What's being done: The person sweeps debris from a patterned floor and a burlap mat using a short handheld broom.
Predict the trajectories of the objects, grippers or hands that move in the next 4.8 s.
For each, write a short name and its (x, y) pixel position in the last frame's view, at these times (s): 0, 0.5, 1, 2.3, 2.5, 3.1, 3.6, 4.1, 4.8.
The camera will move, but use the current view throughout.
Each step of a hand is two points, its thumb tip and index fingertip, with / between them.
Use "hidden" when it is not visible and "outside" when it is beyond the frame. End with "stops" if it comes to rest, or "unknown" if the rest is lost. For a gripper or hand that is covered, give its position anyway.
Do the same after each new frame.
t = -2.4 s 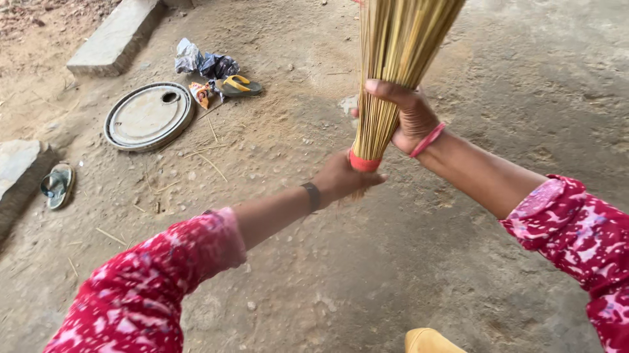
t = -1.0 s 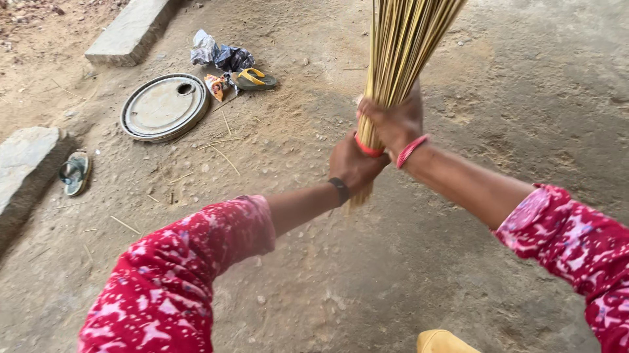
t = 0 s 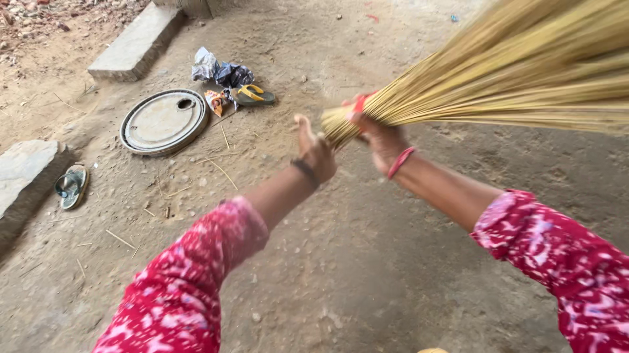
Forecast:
short straw hand broom with red band: (486, 76) (438, 56) (406, 97) (451, 60) (557, 99) (482, 134) (402, 142) (546, 151) (560, 102)
left hand: (295, 114)/(333, 126) (298, 104)/(309, 123) (357, 199)/(351, 162) (393, 134)/(377, 125) (462, 152)/(457, 139) (443, 169)/(448, 169) (535, 144)/(533, 149) (508, 156)/(503, 158) (491, 172)/(493, 176)
right hand: (351, 118)/(359, 103) (388, 98)/(398, 84) (363, 198)/(356, 169) (425, 167)/(406, 167) (485, 140)/(477, 137) (480, 198)/(474, 195) (431, 202)/(425, 205) (621, 224)/outside outside

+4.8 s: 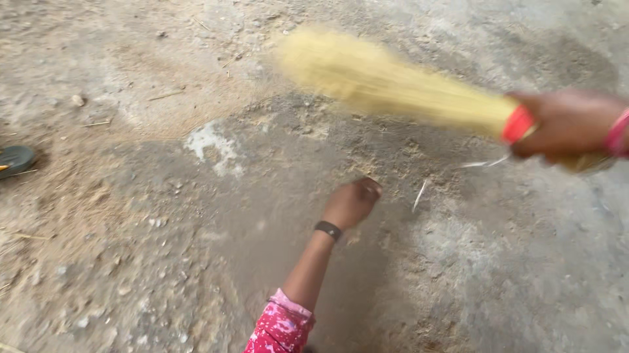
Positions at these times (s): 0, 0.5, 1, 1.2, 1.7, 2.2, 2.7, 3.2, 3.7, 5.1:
short straw hand broom with red band: (418, 93) (396, 91) (397, 121) (525, 1) (268, 152) (377, 78) (353, 13) (513, 85) (326, 56) (516, 51)
left hand: (377, 186)/(379, 185) (321, 167)/(321, 165) (272, 161)/(277, 157) (249, 162)/(254, 155) (232, 176)/(237, 168) (217, 186)/(220, 176) (304, 87)/(310, 82) (471, 102)/(460, 106) (535, 66)/(522, 65) (420, 86)/(413, 90)
right hand: (519, 155)/(512, 111) (489, 148)/(478, 104) (462, 178)/(445, 159) (506, 107)/(510, 86) (332, 197)/(338, 185) (385, 125)/(391, 115) (435, 85)/(437, 38) (485, 122)/(490, 115) (395, 129)/(392, 125) (535, 112)/(547, 109)

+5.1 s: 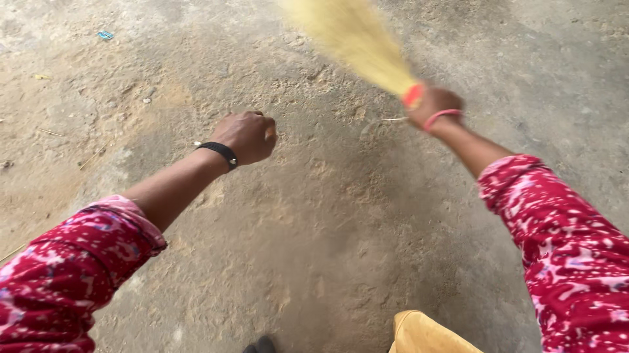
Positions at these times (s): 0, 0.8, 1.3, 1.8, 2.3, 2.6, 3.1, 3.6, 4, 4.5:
short straw hand broom with red band: (364, 47) (247, 102) (363, 87) (326, 60) (259, 119) (359, 63) (367, 25) (236, 102) (373, 71) (190, 10)
left hand: (269, 134)/(268, 137) (283, 180)/(280, 178) (274, 171)/(268, 171) (280, 168)/(275, 166) (275, 176)/(275, 174) (276, 182)/(275, 180) (274, 183)/(274, 179) (271, 192)/(270, 187) (262, 196)/(263, 191) (268, 197)/(270, 190)
right hand: (408, 101)/(421, 90) (330, 130)/(326, 95) (377, 129)/(392, 125) (386, 108)/(392, 82) (338, 141)/(341, 118) (374, 106)/(385, 108) (391, 69)/(396, 69) (317, 139)/(319, 120) (371, 106)/(382, 104) (278, 89)/(295, 44)

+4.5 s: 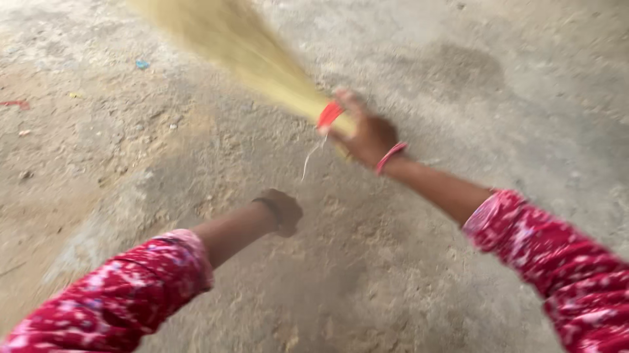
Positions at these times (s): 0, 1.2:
short straw hand broom with red band: (251, 57) (169, 190)
left hand: (288, 227)/(289, 220) (221, 245)/(218, 241)
right hand: (318, 129)/(335, 92) (232, 217)/(233, 196)

